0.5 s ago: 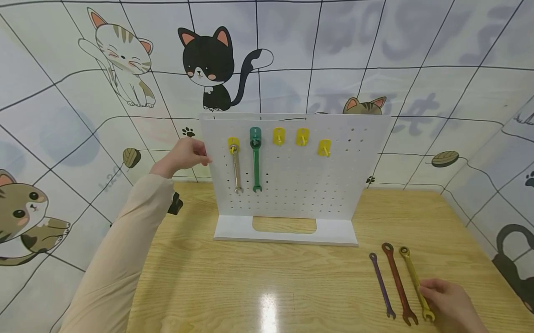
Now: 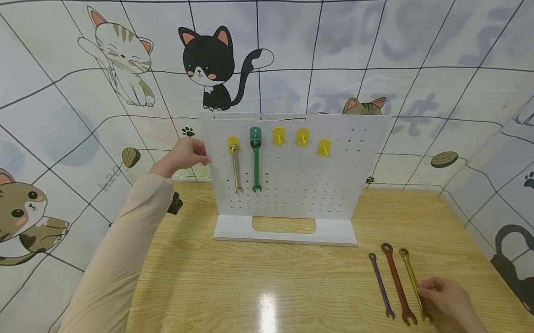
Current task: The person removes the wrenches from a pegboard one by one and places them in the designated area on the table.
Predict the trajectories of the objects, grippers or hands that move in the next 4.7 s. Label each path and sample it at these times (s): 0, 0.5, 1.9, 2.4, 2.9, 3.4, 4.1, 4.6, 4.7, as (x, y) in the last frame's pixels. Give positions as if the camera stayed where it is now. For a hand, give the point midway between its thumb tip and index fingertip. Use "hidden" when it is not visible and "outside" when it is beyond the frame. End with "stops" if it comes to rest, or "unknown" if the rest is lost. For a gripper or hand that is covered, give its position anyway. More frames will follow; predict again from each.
right hand: (423, 290) (415, 271) (372, 233) (357, 222) (338, 215) (321, 208) (298, 204) (282, 193) (278, 191)

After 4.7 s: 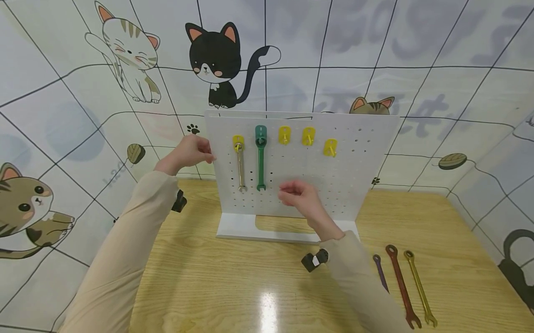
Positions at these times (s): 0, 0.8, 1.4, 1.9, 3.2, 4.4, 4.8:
green wrench: (261, 166) (261, 166) (259, 165) (259, 169) (257, 177) (265, 202) (273, 215)
right hand: (283, 190) (268, 175) (263, 173) (261, 179) (257, 184) (267, 210) (276, 223)

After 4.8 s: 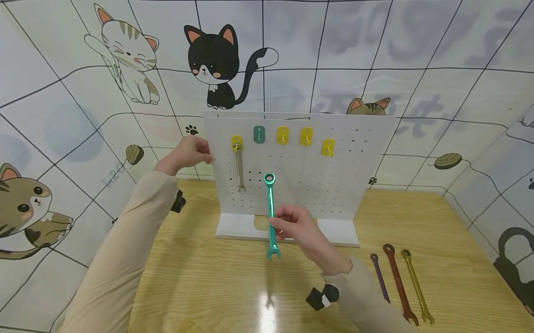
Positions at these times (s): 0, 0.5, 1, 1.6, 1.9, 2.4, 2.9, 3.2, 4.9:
green wrench: (271, 215) (289, 231) (312, 241) (338, 254) (352, 261) (383, 269) (413, 274) (426, 279) hidden
right hand: (274, 223) (292, 239) (314, 249) (340, 260) (354, 264) (384, 269) (413, 273) (428, 281) unknown

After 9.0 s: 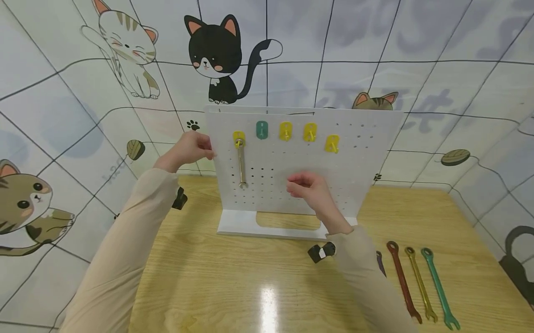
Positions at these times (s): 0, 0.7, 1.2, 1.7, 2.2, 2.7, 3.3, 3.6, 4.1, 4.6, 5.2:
silver wrench: (242, 165) (242, 165) (242, 165) (242, 164) (243, 165) (240, 167) (239, 174) (240, 178) (240, 183) (240, 177) (247, 182)
right hand: (291, 182) (256, 176) (244, 166) (245, 160) (245, 160) (241, 165) (241, 184) (242, 190) (241, 194) (241, 185) (248, 192)

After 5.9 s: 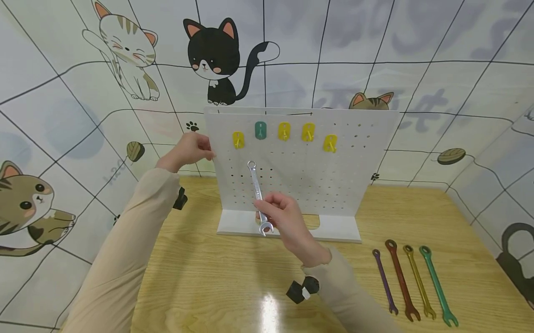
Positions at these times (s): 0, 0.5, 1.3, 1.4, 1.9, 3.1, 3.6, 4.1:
silver wrench: (259, 196) (275, 207) (307, 222) (311, 224) (338, 234) (407, 268) (443, 277) (462, 285)
right hand: (261, 206) (279, 217) (309, 231) (313, 233) (340, 241) (408, 272) (442, 279) (461, 288)

